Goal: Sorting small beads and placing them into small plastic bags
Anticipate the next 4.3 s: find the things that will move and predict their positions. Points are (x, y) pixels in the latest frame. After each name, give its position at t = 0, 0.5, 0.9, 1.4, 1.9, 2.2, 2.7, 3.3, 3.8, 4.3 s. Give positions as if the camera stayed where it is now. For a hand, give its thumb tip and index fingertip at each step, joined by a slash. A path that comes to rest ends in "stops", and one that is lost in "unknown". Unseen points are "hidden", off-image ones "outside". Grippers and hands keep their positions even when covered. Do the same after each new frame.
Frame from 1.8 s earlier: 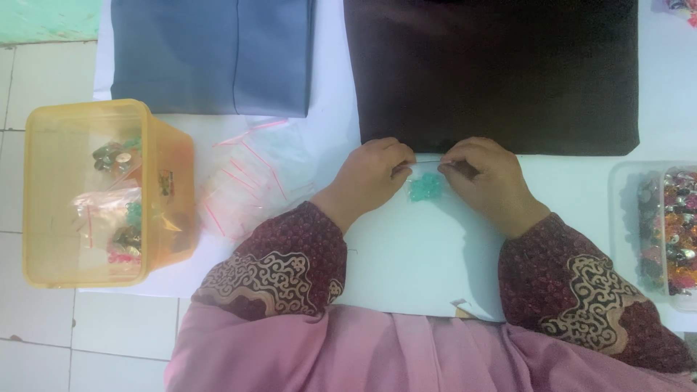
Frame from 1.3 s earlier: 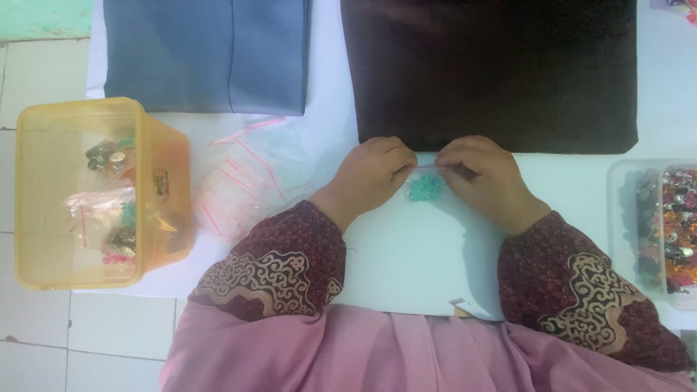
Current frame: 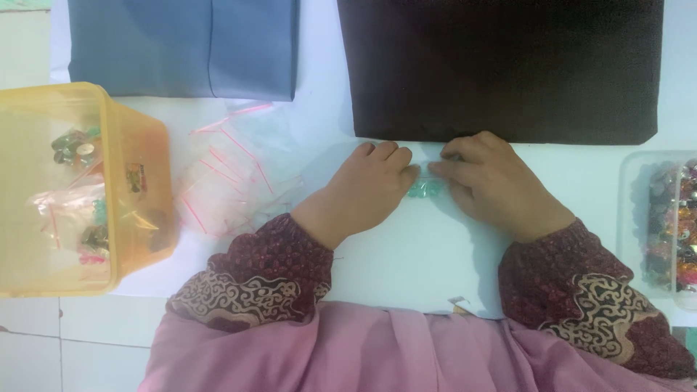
small zip bag of green beads: (425, 182) (426, 183) (431, 171) (430, 179) (428, 184) (431, 184) (412, 261) (273, 262) outside outside
left hand: (393, 185)/(405, 179) (406, 174)/(408, 173) (420, 173)/(418, 171) (399, 188)/(412, 184) (390, 197)/(407, 192) (398, 198)/(403, 197) (373, 279)/(378, 283) (218, 303)/(238, 293) outside outside/(111, 381)
right hand: (446, 178)/(437, 174) (449, 173)/(444, 168) (473, 149)/(462, 148) (464, 187)/(443, 184) (471, 193)/(452, 193) (467, 212)/(447, 194) (422, 235)/(418, 213) (297, 248)/(295, 258) (78, 178)/(44, 171) (227, 190)/(220, 192)

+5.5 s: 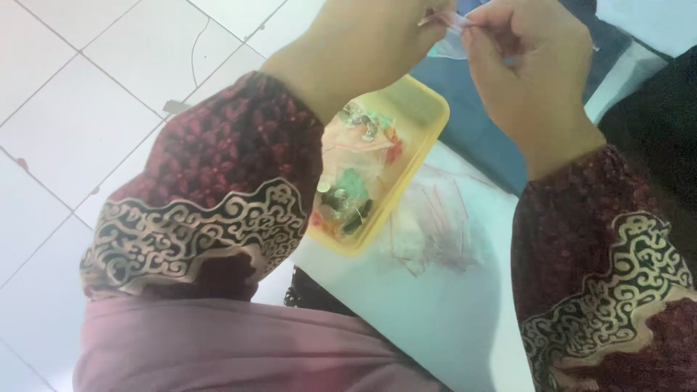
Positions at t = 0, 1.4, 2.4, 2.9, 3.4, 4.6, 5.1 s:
left hand: (442, 21)/(433, 22) outside outside outside outside outside/(570, 387) outside
right hand: (475, 31)/(469, 27) outside outside outside outside outside outside

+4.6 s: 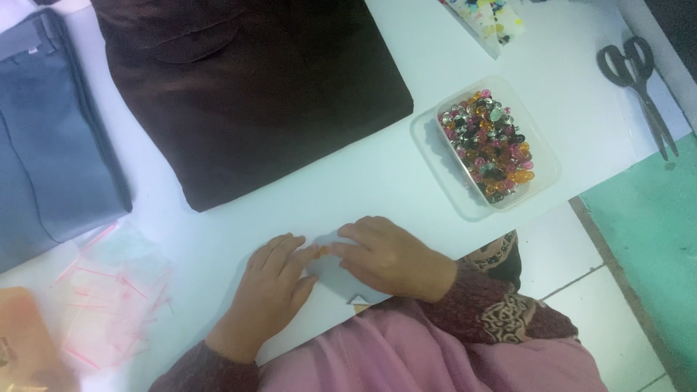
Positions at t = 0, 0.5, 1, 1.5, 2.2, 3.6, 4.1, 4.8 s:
left hand: (314, 277)/(315, 247) (439, 225)/(450, 206) (492, 174)/(475, 164) (489, 162)/(479, 158) (492, 156)/(487, 151) (303, 237)/(296, 239) (358, 238)/(347, 237) (490, 180)/(477, 172)
right hand: (340, 259)/(327, 248) (558, 150)/(552, 140) (529, 155)/(526, 142) (533, 151)/(536, 141) (527, 152)/(526, 142) (315, 230)/(314, 225) (409, 207)/(403, 204) (508, 160)/(498, 160)

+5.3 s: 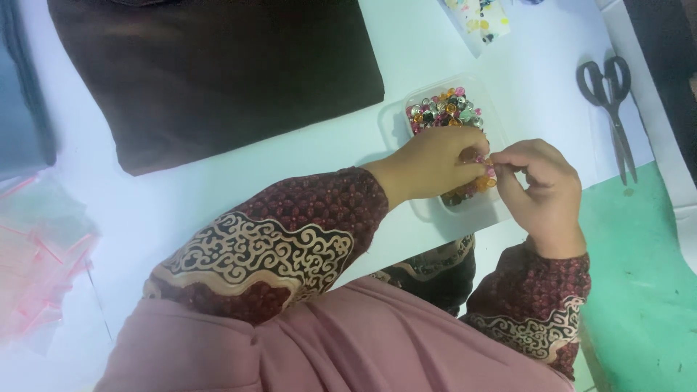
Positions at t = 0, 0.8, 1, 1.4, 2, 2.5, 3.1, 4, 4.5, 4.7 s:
orange bead: (480, 159) (258, 214) stops
left hand: (488, 170)/(480, 166) (247, 205)/(251, 201) (248, 229)/(245, 229) (256, 234)/(252, 222) (404, 178)/(397, 185) (447, 142)/(447, 147) (456, 138)/(459, 140) (250, 207)/(247, 199) (242, 221)/(247, 213) (243, 222)/(250, 212)
right hand: (505, 163)/(492, 163) (315, 221)/(309, 221) (278, 221)/(275, 223) (272, 231)/(269, 229) (485, 165)/(473, 160) (474, 169)/(480, 165) (476, 158)/(473, 153) (316, 204)/(314, 208) (280, 211)/(279, 206) (300, 214)/(291, 208)

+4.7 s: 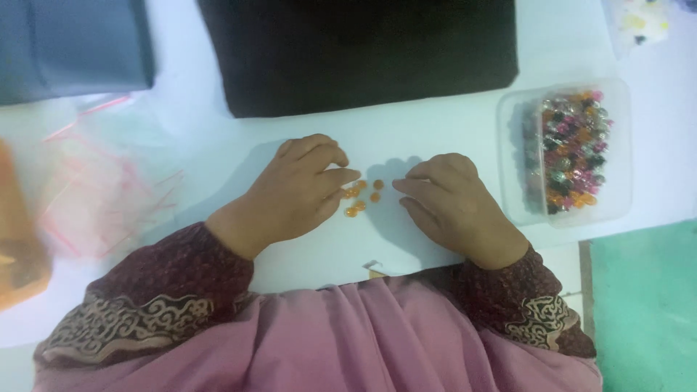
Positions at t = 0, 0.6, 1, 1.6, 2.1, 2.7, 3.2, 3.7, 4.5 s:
left hand: (341, 188)/(350, 179) (557, 151)/(544, 171) (570, 131)/(562, 150) (555, 144)/(547, 156) (342, 177)/(344, 170) (362, 186)/(369, 170) (562, 166)/(551, 183) (550, 162)/(541, 170) (592, 149)/(571, 157)
right hand: (405, 194)/(401, 186) (603, 174)/(596, 154) (603, 157)/(600, 167) (564, 164)/(570, 169) (397, 187)/(401, 190) (494, 189)/(493, 180) (588, 184)/(582, 174) (579, 182)/(578, 176) (588, 173)/(591, 164)

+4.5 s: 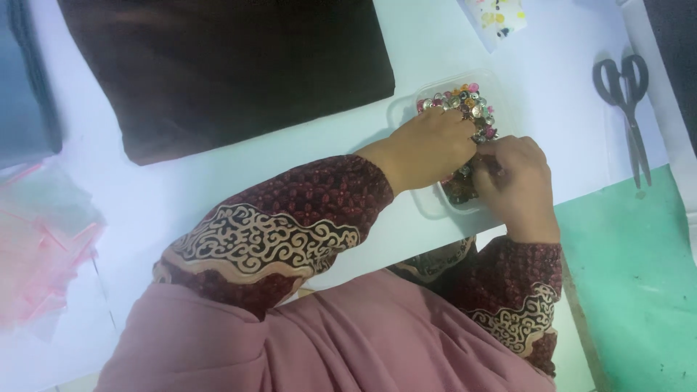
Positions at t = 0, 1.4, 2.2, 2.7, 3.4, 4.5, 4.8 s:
orange bead: hidden hidden (234, 189) (236, 201) (253, 206) (253, 206) hidden
left hand: (462, 138)/(450, 149) (451, 154)/(449, 165) (226, 190)/(233, 189) (230, 191)/(225, 200) (238, 197)/(246, 193) (237, 207)/(256, 196) (235, 206)/(255, 201)
right hand: (477, 161)/(477, 152) (496, 171)/(496, 166) (282, 185)/(273, 182) (280, 193)/(266, 189) (296, 177)/(289, 183) (294, 214)/(279, 193) (297, 217)/(281, 194)

